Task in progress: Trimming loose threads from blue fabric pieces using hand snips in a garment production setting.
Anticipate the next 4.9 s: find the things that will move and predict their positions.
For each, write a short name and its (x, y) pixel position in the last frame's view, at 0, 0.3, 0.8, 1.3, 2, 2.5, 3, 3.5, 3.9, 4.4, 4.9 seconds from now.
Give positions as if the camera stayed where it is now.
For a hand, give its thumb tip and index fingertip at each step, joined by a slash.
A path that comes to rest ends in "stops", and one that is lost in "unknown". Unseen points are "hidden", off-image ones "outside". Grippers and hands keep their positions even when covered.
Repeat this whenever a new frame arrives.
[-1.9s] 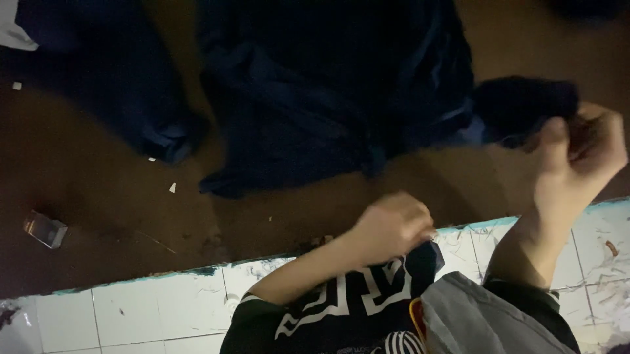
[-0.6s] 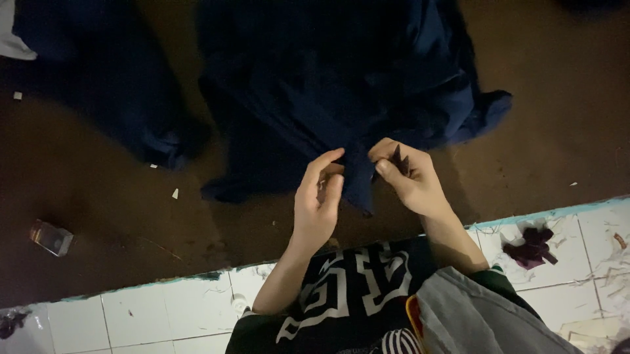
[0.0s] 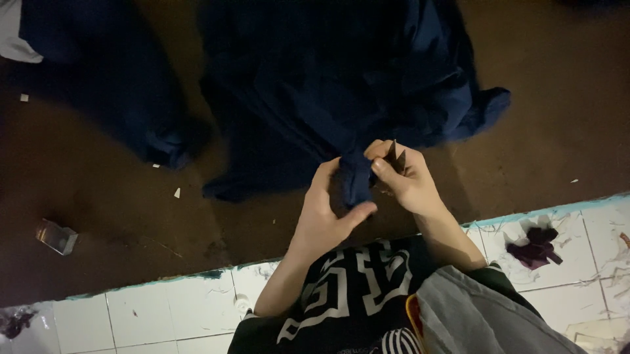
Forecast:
navy blue long-sleeved garment: (340, 93) (338, 93) (337, 92) (340, 93) (338, 93) (332, 96) (335, 104) (337, 109) (335, 105) stops
small metal thread snips: (396, 159) (402, 156) (391, 157) (376, 170) (371, 176) (374, 176) (398, 197) (397, 221) (433, 185) (435, 209) (419, 212)
left hand: (370, 206)/(346, 161) (305, 184)/(313, 175) (326, 209)/(336, 206) (309, 200)/(314, 176) (326, 198)/(323, 170) (323, 228)/(299, 187) (364, 257)/(350, 249) (388, 269)/(372, 241) (380, 257)/(371, 252) (383, 206)/(376, 199) (392, 212)/(385, 217)
right hand: (370, 158)/(369, 167) (378, 156)/(375, 164) (369, 152)/(364, 154) (355, 162)/(354, 159) (351, 170)/(348, 165) (352, 173)/(350, 171) (372, 192)/(372, 192) (375, 227)/(380, 227) (413, 182)/(413, 182) (420, 202)/(400, 201) (399, 215)/(387, 200)

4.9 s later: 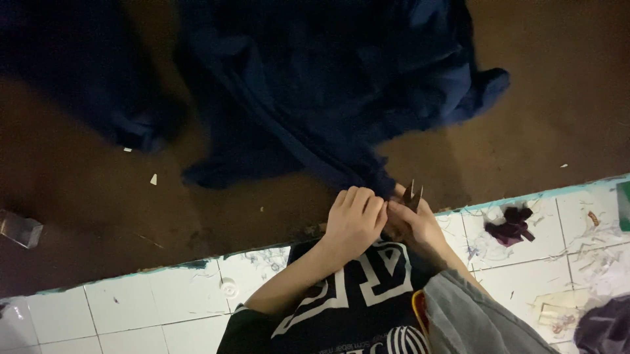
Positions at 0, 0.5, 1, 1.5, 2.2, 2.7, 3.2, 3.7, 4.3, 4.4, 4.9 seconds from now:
small metal thread snips: (411, 202) (407, 197) (416, 193) (443, 186) (406, 189) (394, 193) (392, 192) (405, 202) (399, 195) stops
left hand: (385, 203)/(378, 208) (361, 190)/(345, 209) (345, 189)/(343, 177) (348, 192)/(352, 186) (349, 187)/(355, 202) (374, 180)/(368, 178) (357, 174)/(354, 180) (361, 178)/(358, 180) (360, 177)/(357, 179) (358, 177)/(356, 180) (350, 180)/(361, 159)
right hand: (391, 204)/(379, 188) (398, 194)/(390, 184) (403, 197)/(398, 179) (410, 195)/(406, 199) (383, 180)/(396, 177) (372, 196)/(396, 190) (375, 190)/(398, 190) (388, 193)/(386, 204) (387, 190)/(387, 181) (391, 190)/(390, 177) (383, 193)/(390, 187)

